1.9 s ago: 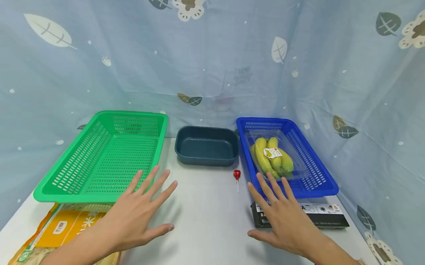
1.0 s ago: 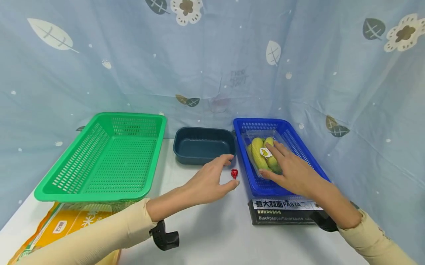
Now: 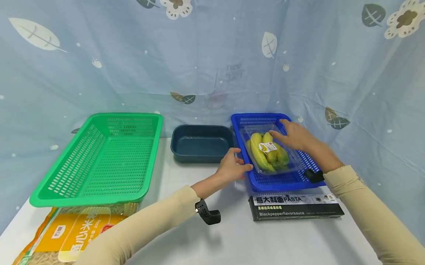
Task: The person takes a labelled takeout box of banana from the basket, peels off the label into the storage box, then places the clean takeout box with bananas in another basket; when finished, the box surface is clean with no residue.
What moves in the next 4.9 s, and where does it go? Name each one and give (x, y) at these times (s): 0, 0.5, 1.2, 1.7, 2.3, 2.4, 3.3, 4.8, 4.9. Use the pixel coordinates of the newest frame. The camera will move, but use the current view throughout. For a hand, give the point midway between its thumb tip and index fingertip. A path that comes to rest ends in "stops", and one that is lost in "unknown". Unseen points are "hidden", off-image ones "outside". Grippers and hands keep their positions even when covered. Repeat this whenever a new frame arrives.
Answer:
clear plastic box of bananas: (269, 152) (269, 152) (267, 151) (267, 151) (271, 146) (273, 143) (269, 127) (222, 141) (218, 144)
white banana label sticker: (268, 147) (268, 147) (266, 148) (266, 149) (267, 144) (269, 141) (265, 123) (219, 131) (214, 133)
left hand: (245, 158) (246, 158) (245, 159) (245, 159) (244, 159) (244, 160) (243, 164) (197, 152) (191, 153)
right hand: (276, 126) (280, 120) (274, 128) (275, 132) (288, 124) (291, 121) (297, 97) (270, 129) (273, 129)

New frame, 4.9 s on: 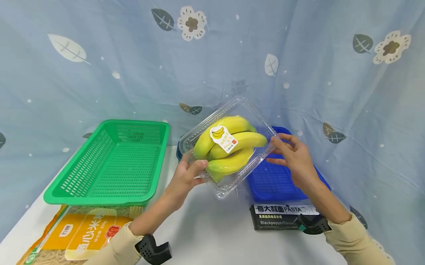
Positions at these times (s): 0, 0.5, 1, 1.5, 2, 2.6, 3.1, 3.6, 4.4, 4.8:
clear plastic box of bananas: (228, 147) (222, 167) (212, 178) (207, 204) (201, 203) (202, 191) stops
white banana label sticker: (224, 138) (216, 153) (208, 163) (201, 188) (197, 190) (197, 177) stops
left hand: (201, 157) (184, 161) (170, 174) (173, 197) (169, 196) (174, 186) stops
right hand: (274, 138) (260, 152) (248, 176) (240, 200) (230, 203) (228, 188) (231, 190) (211, 175) (191, 173) (191, 173)

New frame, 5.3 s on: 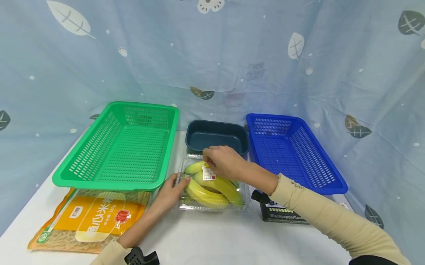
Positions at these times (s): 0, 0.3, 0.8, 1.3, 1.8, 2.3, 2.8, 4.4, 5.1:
white banana label sticker: (209, 172) (209, 172) (211, 174) (222, 172) (244, 173) (249, 163) (236, 139) (226, 141) (223, 141)
left hand: (184, 176) (185, 177) (184, 176) (182, 175) (195, 182) (184, 155) (182, 128) (188, 128) (188, 128)
right hand: (206, 164) (206, 166) (214, 169) (226, 170) (247, 175) (253, 163) (239, 133) (224, 136) (222, 134)

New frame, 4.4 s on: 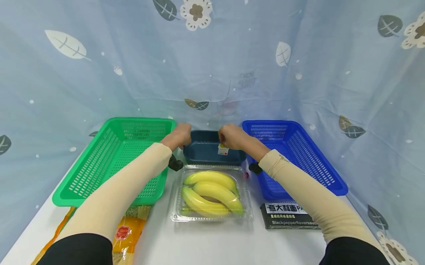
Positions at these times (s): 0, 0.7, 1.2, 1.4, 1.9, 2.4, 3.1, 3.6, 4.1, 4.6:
left hand: (186, 138) (186, 138) (187, 137) (187, 137) (188, 139) (188, 146) (193, 153) (190, 175) (180, 204) (176, 205)

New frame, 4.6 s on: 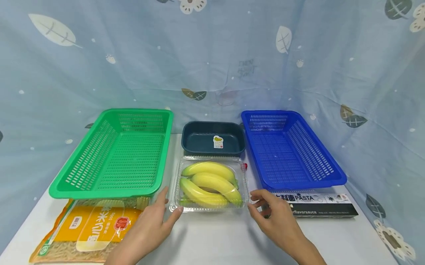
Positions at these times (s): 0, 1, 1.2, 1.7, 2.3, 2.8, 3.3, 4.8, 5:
clear plastic box of bananas: (210, 185) (216, 196) (218, 199) (221, 209) (210, 196) (183, 173) (144, 153) (111, 136) (116, 135)
left hand: (172, 198) (182, 187) (186, 191) (184, 204) (168, 201) (135, 180) (94, 168) (67, 149) (73, 146)
right hand: (248, 204) (251, 198) (255, 203) (262, 208) (258, 187) (229, 150) (188, 125) (146, 104) (147, 105)

